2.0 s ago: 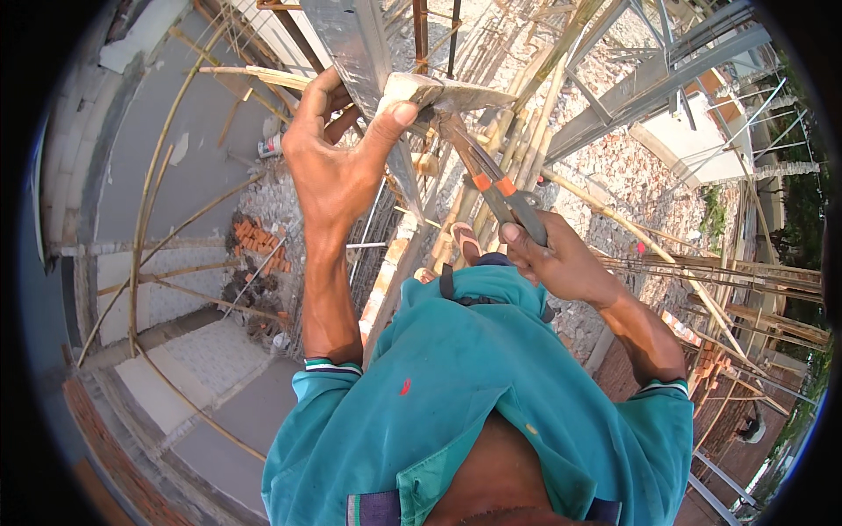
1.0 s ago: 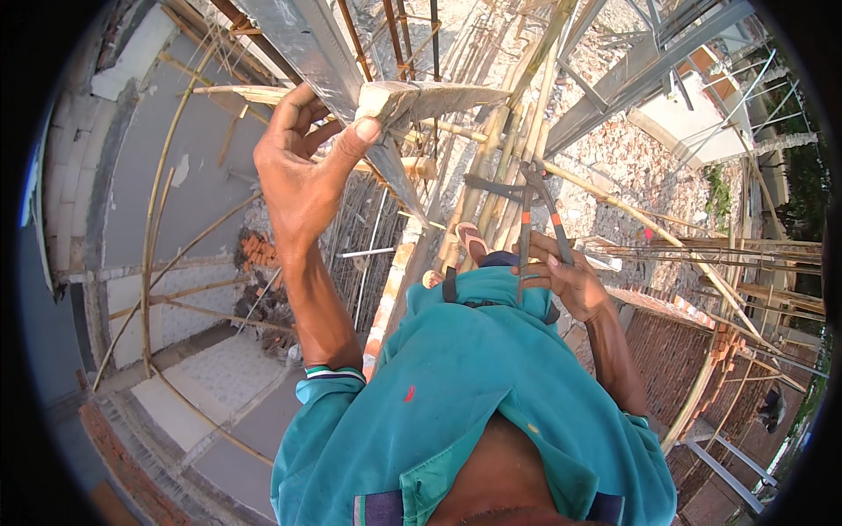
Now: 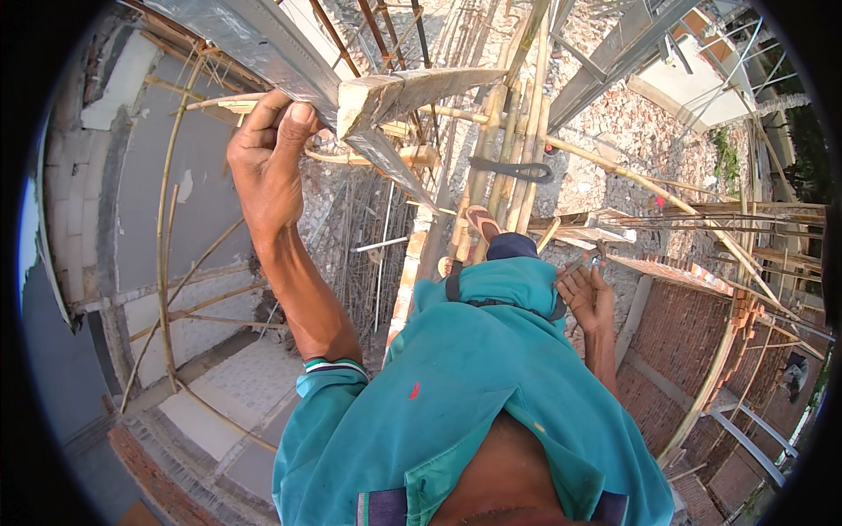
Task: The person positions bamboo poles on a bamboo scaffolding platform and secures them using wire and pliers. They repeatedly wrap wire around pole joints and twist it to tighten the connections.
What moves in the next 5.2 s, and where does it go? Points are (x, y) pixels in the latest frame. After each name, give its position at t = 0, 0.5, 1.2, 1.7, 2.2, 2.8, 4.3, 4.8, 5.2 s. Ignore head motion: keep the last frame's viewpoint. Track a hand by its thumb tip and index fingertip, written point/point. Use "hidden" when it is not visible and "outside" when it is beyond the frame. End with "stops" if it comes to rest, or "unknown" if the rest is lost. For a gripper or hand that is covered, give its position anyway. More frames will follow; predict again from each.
pincer pliers with orange-banded handles: (588, 263) (584, 263) (585, 262) (581, 262) (582, 273) (578, 277) (615, 268) (617, 268) (623, 276)
left hand: (303, 105)/(305, 90) (304, 100)/(305, 84) (394, 142)/(347, 113) (389, 138)/(346, 111) (391, 141)/(344, 115) (401, 152)/(384, 134) (408, 142)/(407, 115) (408, 139)/(405, 110) (391, 150)/(381, 118)
right hand: (596, 266)/(574, 263) (596, 261)/(573, 259) (595, 264)/(571, 263) (593, 264)/(569, 262) (593, 268)/(568, 267) (594, 272)/(570, 270) (630, 258)/(607, 266) (629, 263)/(613, 264) (632, 269)/(616, 271)

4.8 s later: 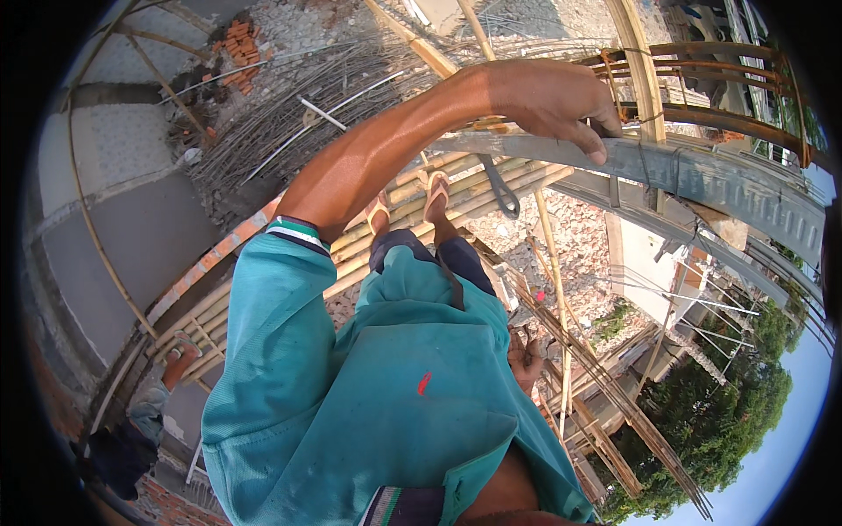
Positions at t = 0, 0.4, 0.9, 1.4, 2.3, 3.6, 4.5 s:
pincer pliers with orange-banded handles: (522, 337) (515, 343) hidden hidden (473, 332) (501, 246) (500, 239)
left hand: (599, 163)/(608, 136) (583, 150)/(593, 115) (576, 179)/(582, 129) (587, 181)/(597, 123) (488, 200)/(485, 181) (507, 250)/(503, 257) (504, 244)/(503, 250)
right hand: (536, 344)/(520, 330) (527, 345)/(513, 334) (520, 354)/(511, 345) (494, 349)/(494, 341) (468, 327)/(463, 325) (497, 221)/(495, 224) (494, 222)/(491, 226)

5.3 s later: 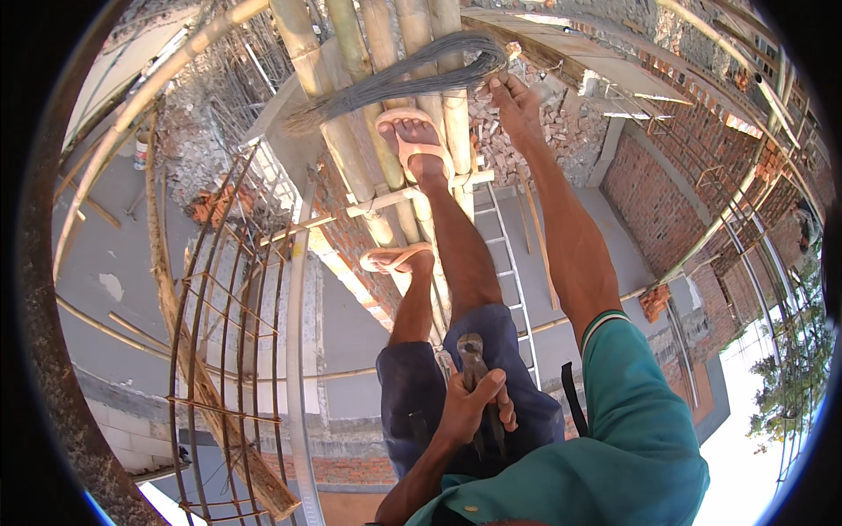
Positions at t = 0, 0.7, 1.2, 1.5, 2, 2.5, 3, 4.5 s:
pincer pliers with orange-banded handles: (479, 383) (478, 382) (442, 413) (474, 518) (365, 489) outside outside hidden
thin strand of tie wire: (495, 78) (603, 131) (560, 334) (524, 513) (579, 453) outside outside hidden
left hand: (499, 371)/(500, 398) (497, 366)/(492, 389) (480, 416)/(479, 390) (501, 525)/(504, 499) (338, 499)/(352, 490) outside outside unknown
right hand: (500, 78)/(493, 78) (632, 125)/(617, 124) (580, 339)/(585, 338) (525, 519)/(536, 514) (585, 456)/(583, 450) outside unknown

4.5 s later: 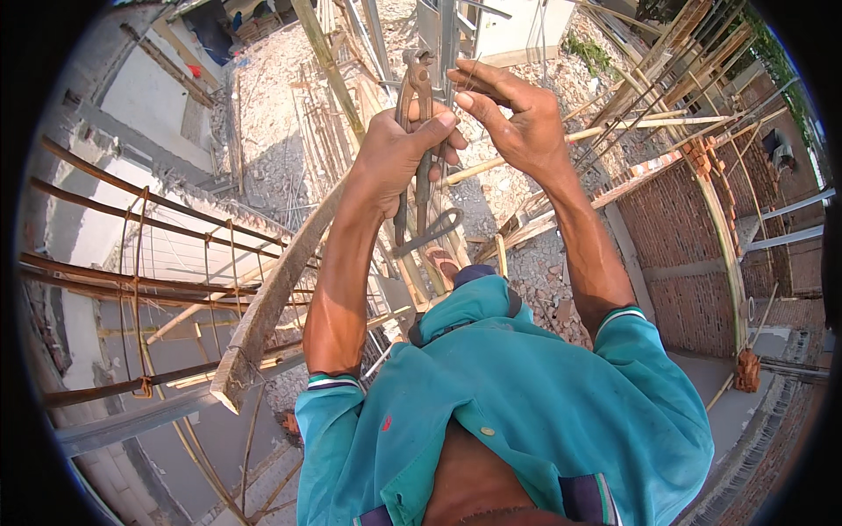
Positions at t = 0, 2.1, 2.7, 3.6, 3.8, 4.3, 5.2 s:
pincer pliers with orange-banded handles: (416, 129) (249, 5) (338, 49) (368, 98) (379, 101) (394, 115) (389, 123)
thin strand of tie wire: (455, 95) hidden (426, 69) (405, 88) (413, 98) (434, 126) (455, 171)
left hand: (453, 117)/(454, 126) outside (361, 10)/(355, 11) (386, 64)/(377, 64) (401, 72)/(395, 72) (431, 96)/(424, 95) (402, 90)/(402, 90)
right hand: (460, 101)/(464, 52) (482, 198)/(460, 179) (471, 92)/(470, 110) (423, 97)/(418, 99) (415, 103)/(409, 121) (438, 139)/(441, 143) (489, 210)/(470, 238)

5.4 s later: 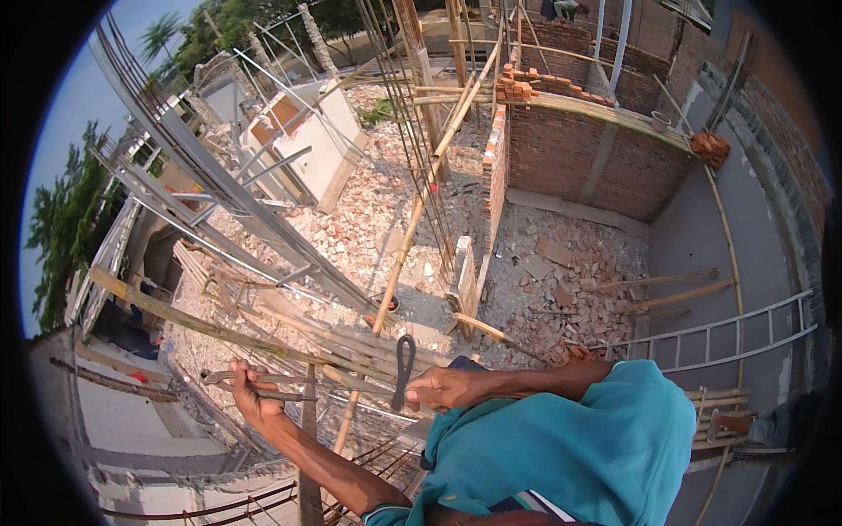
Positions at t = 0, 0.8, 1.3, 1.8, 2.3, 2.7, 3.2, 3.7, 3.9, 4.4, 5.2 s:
pincer pliers with orange-banded handles: (255, 385) (253, 386) (254, 378) (291, 394) (326, 382) (340, 359) (265, 372) (205, 347) (205, 349) (219, 358) (354, 349)
thin strand of tie wire: (395, 398) (428, 390) (442, 377) (391, 359) (390, 314) (343, 240) (324, 251) (314, 263) (321, 266) (314, 281) (351, 368)
left hand: (231, 361)/(231, 360) (228, 365)/(228, 363) (234, 357)/(235, 354) (281, 376)/(284, 377) (320, 373)/(324, 373) (335, 346)/(345, 347) (259, 362)/(263, 366) (205, 333)/(203, 343) (205, 335)/(203, 344) (208, 352)/(214, 354) (352, 367)/(352, 372)
right hand: (408, 393)/(418, 410) (434, 396)/(440, 410) (444, 378)/(447, 389) (392, 364)/(397, 369) (391, 314)/(397, 316) (338, 225)/(340, 218) (317, 240)/(323, 234) (309, 252)/(314, 248) (316, 255)/(322, 250) (310, 277)/(312, 275) (365, 339)/(359, 338)

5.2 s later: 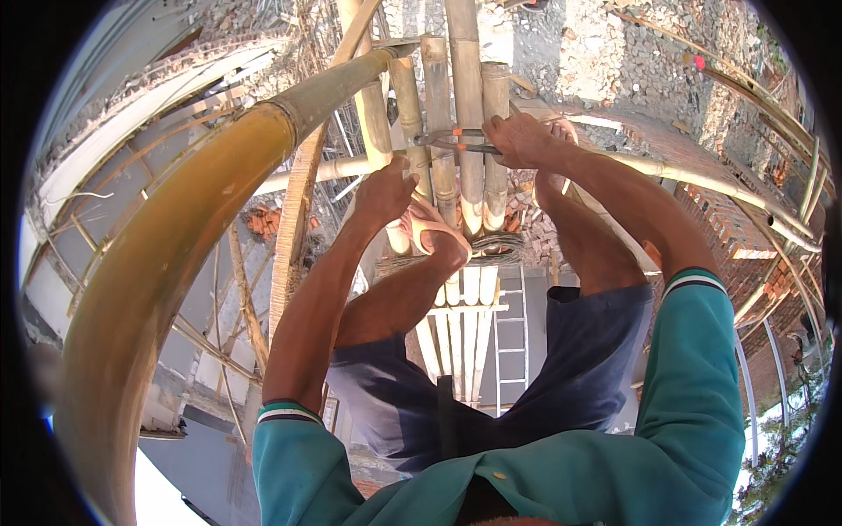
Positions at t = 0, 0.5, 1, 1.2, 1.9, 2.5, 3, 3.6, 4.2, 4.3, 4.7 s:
pincer pliers with orange-banded handles: (460, 139) (448, 146) (448, 146) (448, 146) (448, 146) (448, 146) (448, 146) (448, 146) (454, 141) (454, 141) (510, 90)
thin strand of tie wire: (410, 163) (422, 115) (331, 61) (341, 58) (389, 44) (396, 60) (384, 55) (367, 73) (378, 67) (375, 72) (381, 67)
left hand: (416, 177)/(403, 165) (373, 121)/(377, 126) (314, 98)/(300, 90) (315, 106)/(302, 95) (391, 72)/(392, 73) (386, 61)/(394, 65) (377, 72)/(384, 77) (384, 77)/(396, 75) (375, 79)/(395, 72) (367, 82)/(370, 81) (409, 67)/(394, 87)
right hand: (497, 155)/(494, 133) (461, 104)/(467, 91) (347, 15)/(337, 21) (354, 19)/(344, 25) (417, 62)/(410, 57) (426, 100)/(418, 90) (388, 54)/(407, 53) (385, 107)/(381, 87) (483, 143)/(456, 126) (486, 144)/(460, 126) (507, 109)/(519, 96)

